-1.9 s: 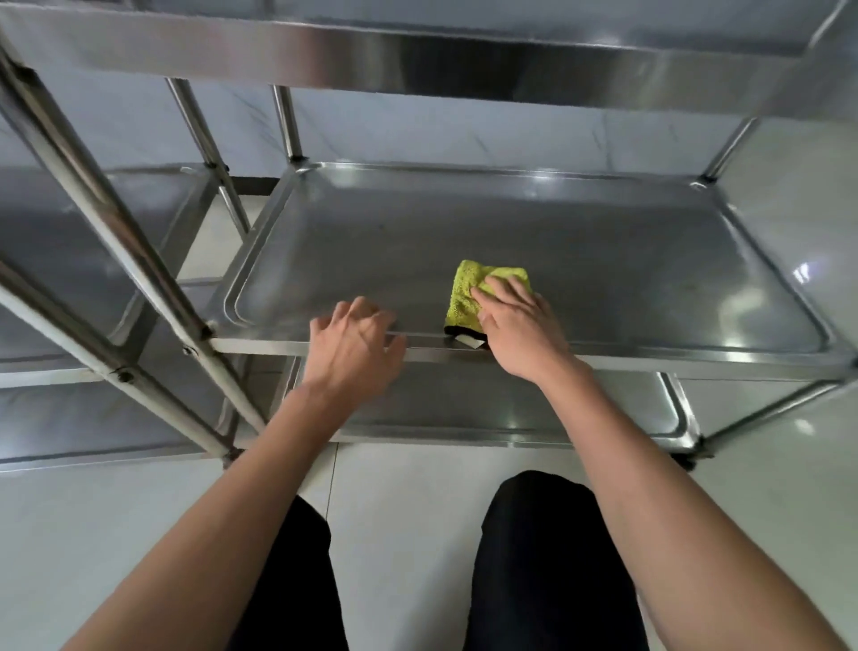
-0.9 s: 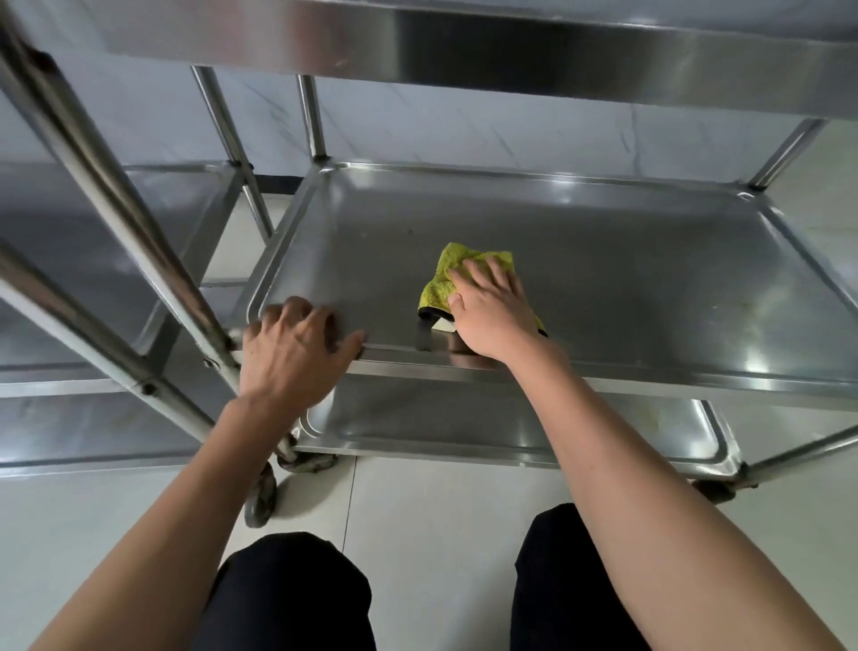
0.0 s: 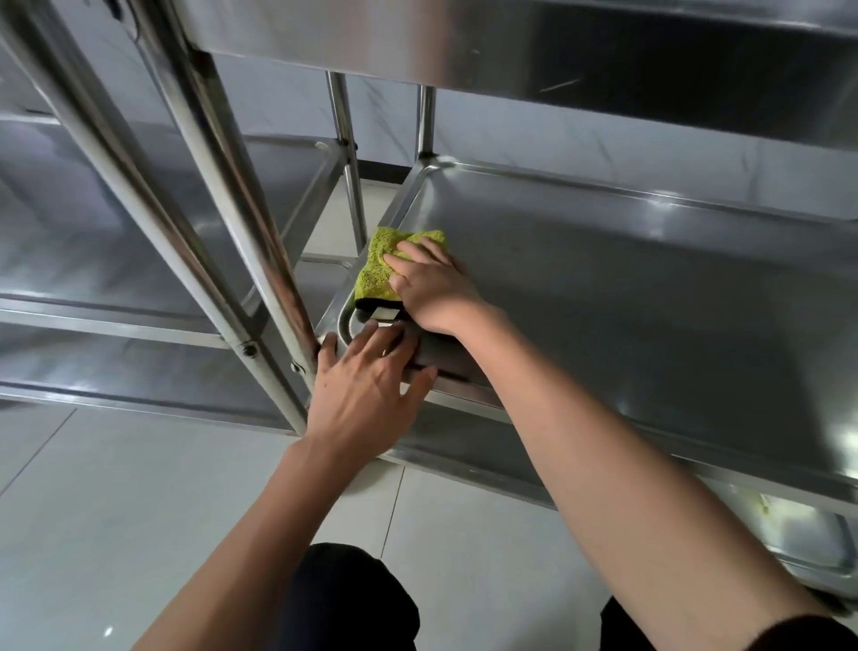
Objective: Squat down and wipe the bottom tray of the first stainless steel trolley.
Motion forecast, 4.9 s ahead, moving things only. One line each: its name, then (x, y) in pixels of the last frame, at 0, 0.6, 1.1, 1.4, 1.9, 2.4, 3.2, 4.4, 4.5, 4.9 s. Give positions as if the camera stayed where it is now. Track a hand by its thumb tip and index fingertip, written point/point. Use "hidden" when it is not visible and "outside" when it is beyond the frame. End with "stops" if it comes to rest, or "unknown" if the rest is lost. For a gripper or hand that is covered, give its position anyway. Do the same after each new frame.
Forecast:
yellow cleaning cloth with black trim: (394, 264) (562, 288) (697, 307) (665, 289) (536, 246) (401, 226) (630, 263) (530, 211) (524, 211) (557, 264)
left hand: (429, 364)/(414, 343) (496, 359)/(501, 314) (558, 343)/(541, 308) (539, 326)/(508, 301) (477, 325)/(454, 287) (466, 331)/(446, 291) (516, 325)/(494, 288) (509, 289)/(482, 267) (507, 288)/(482, 266) (501, 296)/(480, 266)
right hand: (399, 269)/(385, 251) (565, 296)/(556, 274) (699, 315)/(690, 291) (657, 298)/(652, 276) (535, 254)/(527, 239) (400, 233)/(390, 215) (631, 268)/(623, 249) (527, 213)/(520, 209) (521, 214)/(513, 210) (558, 271)/(547, 255)

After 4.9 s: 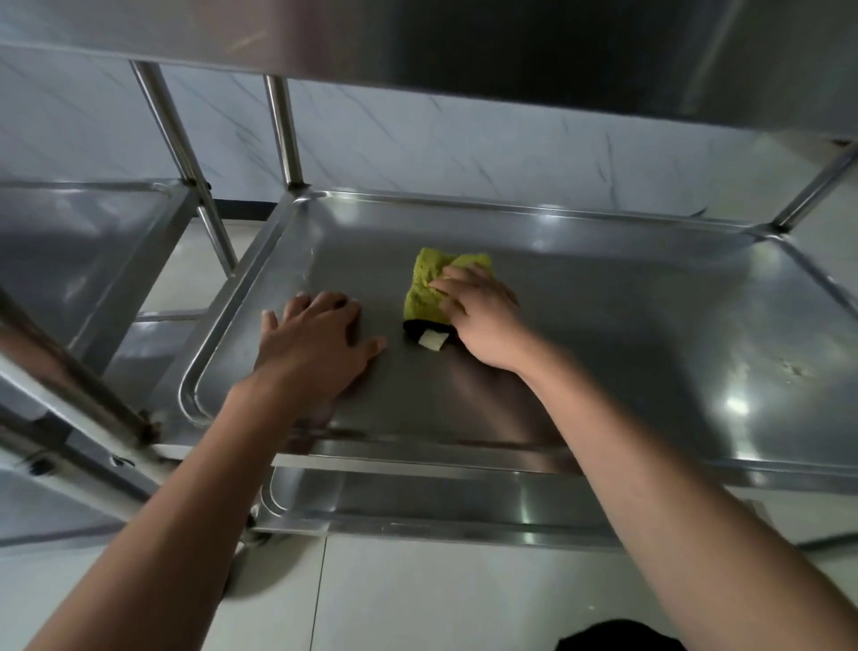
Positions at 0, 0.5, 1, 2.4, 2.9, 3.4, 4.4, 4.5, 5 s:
yellow cleaning cloth with black trim: (441, 290) (573, 385) (616, 393) outside outside (762, 383) (748, 377) (749, 376) (755, 382)
left hand: (384, 335)/(359, 304) (507, 413)/(506, 404) (535, 430)/(533, 433) (644, 436)/(638, 423) (656, 423)/(644, 419) (671, 401)/(653, 394) (676, 410)/(649, 411) (684, 398)/(657, 402) (688, 394)/(673, 393)
right hand: (443, 297)/(431, 282) (599, 408)/(568, 384) (594, 413)/(581, 370) outside (832, 400)/(816, 366) (733, 389)/(719, 357) (743, 379)/(720, 348) (746, 381)/(726, 344) (749, 395)/(727, 360)

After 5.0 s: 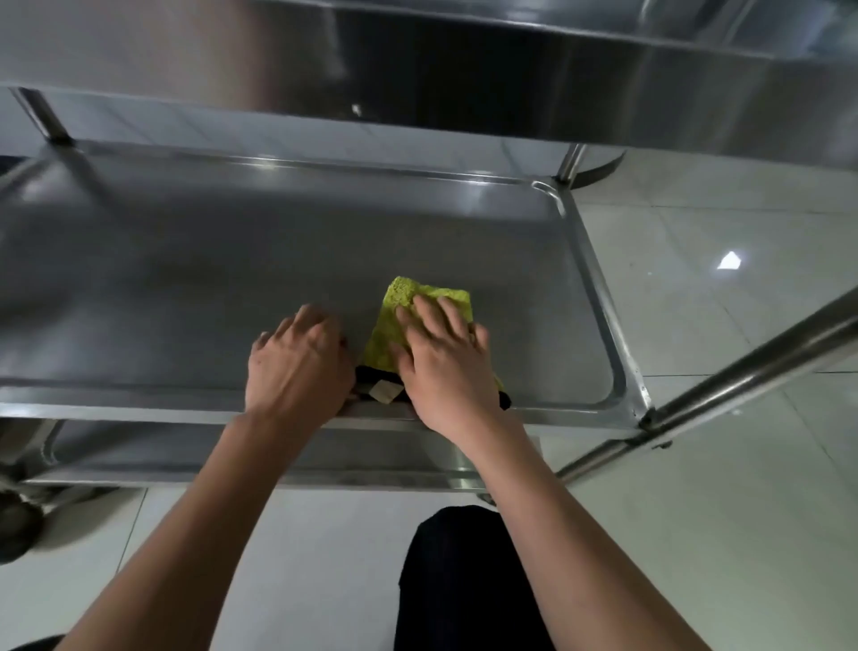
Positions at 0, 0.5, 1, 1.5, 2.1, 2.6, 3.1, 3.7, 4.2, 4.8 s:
yellow cleaning cloth with black trim: (418, 332) (558, 331) (526, 318) (354, 279) (336, 271) (561, 290) (532, 280) (351, 253) (472, 343) (565, 350)
left hand: (335, 345)/(339, 344) (392, 352)/(396, 351) (300, 336)/(312, 337) (222, 348)/(238, 344) (229, 339)/(246, 335) (425, 324)/(424, 322) (359, 318)/(355, 297) (329, 345)/(304, 308) (354, 350)/(367, 335) (404, 375)/(430, 371)
right hand: (397, 344)/(406, 311) (543, 338)/(541, 307) (497, 327)/(498, 295) (323, 290)/(321, 263) (315, 279)/(307, 255) (541, 292)/(539, 267) (512, 283)/(507, 258) (333, 262)/(320, 240) (451, 358)/(445, 329) (529, 362)/(543, 330)

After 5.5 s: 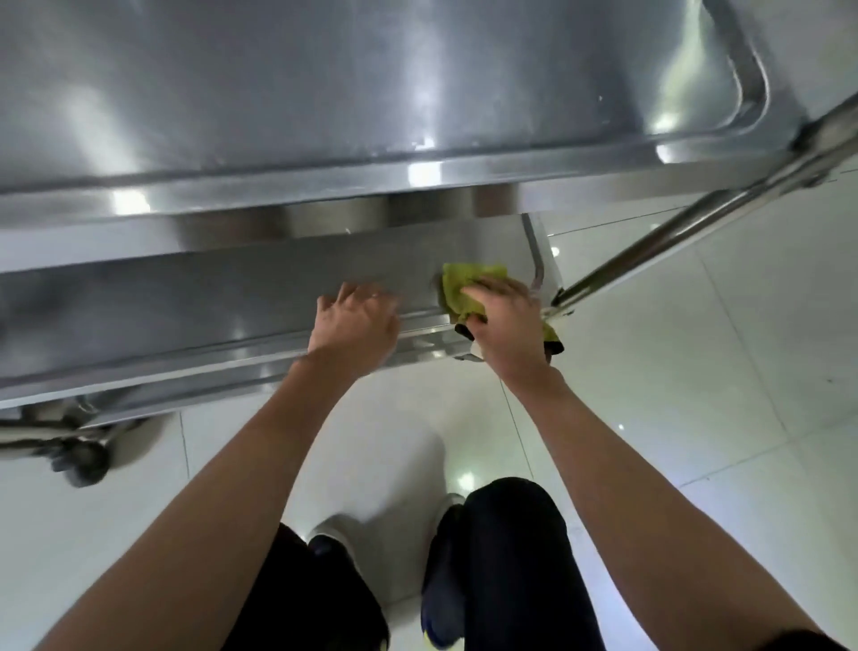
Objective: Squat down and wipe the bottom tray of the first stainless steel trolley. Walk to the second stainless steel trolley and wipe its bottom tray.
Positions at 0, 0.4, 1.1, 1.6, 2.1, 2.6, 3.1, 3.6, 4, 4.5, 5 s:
yellow cleaning cloth with black trim: (479, 298) (531, 384) outside outside outside outside outside outside outside outside outside
left hand: (387, 316)/(394, 315) (409, 379)/(409, 353) outside outside outside outside outside outside outside outside outside
right hand: (479, 318)/(465, 296) (561, 417)/(532, 359) outside outside outside outside outside outside outside outside outside

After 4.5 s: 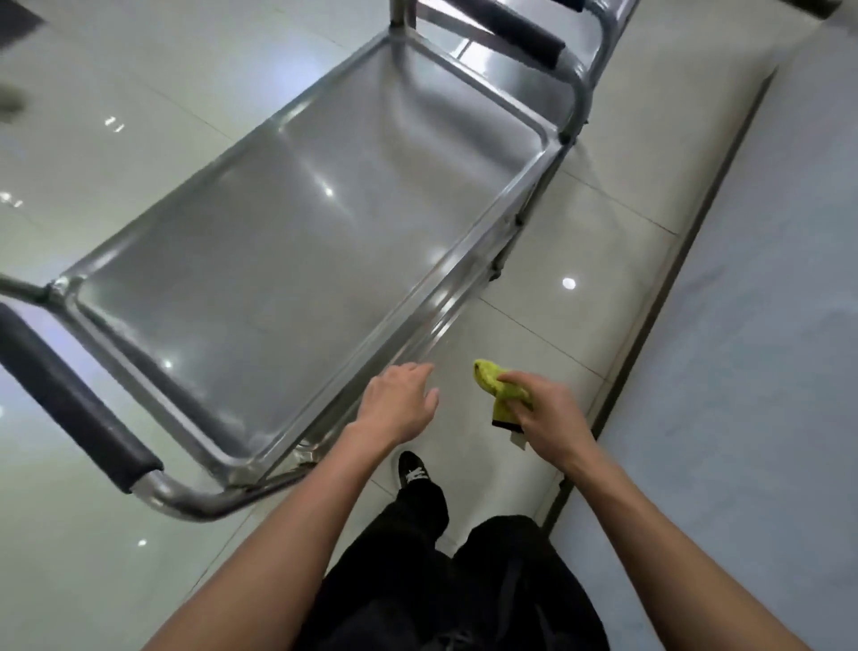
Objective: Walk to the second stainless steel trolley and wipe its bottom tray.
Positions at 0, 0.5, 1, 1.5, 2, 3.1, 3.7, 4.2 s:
yellow cleaning cloth with black trim: (503, 393) (469, 356) (457, 351) (386, 348) (379, 348) (355, 376) (302, 431) (351, 378)
left hand: (436, 387)/(429, 363) (418, 408)/(399, 395) (424, 421)/(405, 412) (372, 410)/(362, 399) (367, 406)/(359, 402) (341, 453)/(332, 446) (342, 464)/(326, 454) (342, 441)/(334, 440)
right hand: (511, 404)/(498, 380) (484, 360)/(461, 348) (468, 350)/(446, 344) (394, 348)/(379, 342) (380, 352)/(369, 348) (359, 386)/(341, 384) (312, 436)/(291, 445) (358, 387)/(337, 384)

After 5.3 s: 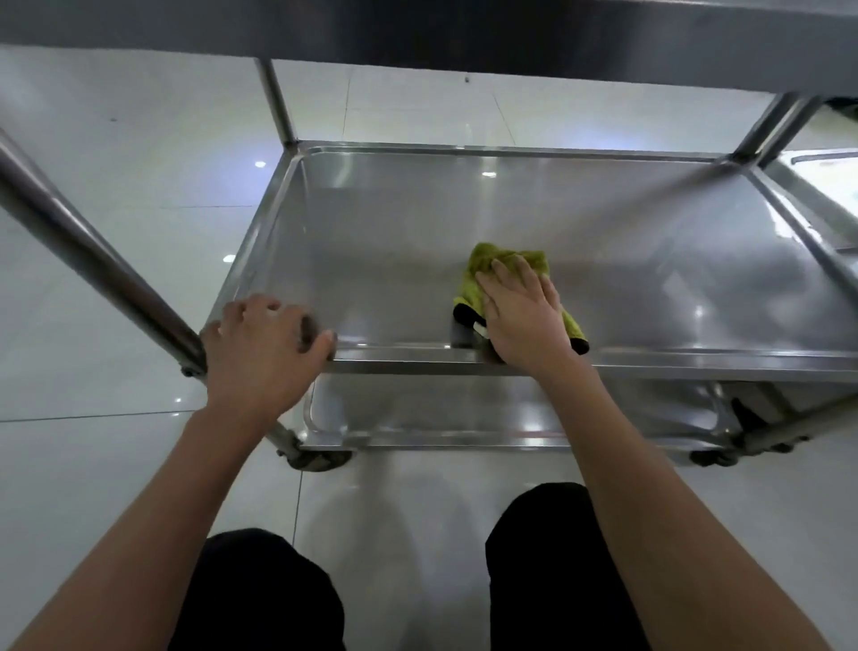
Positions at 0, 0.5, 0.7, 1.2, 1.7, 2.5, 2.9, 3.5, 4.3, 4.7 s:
yellow cleaning cloth with black trim: (507, 289) (330, 265) (282, 257) (405, 266) (569, 277) (352, 237) (291, 237) (533, 251) (548, 313) (580, 316)
left hand: (331, 333)/(313, 335) (307, 338)/(295, 330) (306, 334)/(292, 321) (327, 334)/(331, 331) (447, 321)/(434, 323) (323, 323)/(320, 303) (322, 324)/(317, 298) (462, 324)/(447, 317) (496, 356)/(471, 340) (513, 360)/(498, 343)
right hand: (485, 304)/(479, 270) (315, 274)/(295, 261) (271, 267)/(247, 259) (395, 271)/(379, 256) (560, 286)/(548, 257) (341, 245)/(322, 229) (284, 242)/(264, 232) (526, 261)/(513, 241) (537, 328)/(521, 307) (573, 327)/(554, 305)

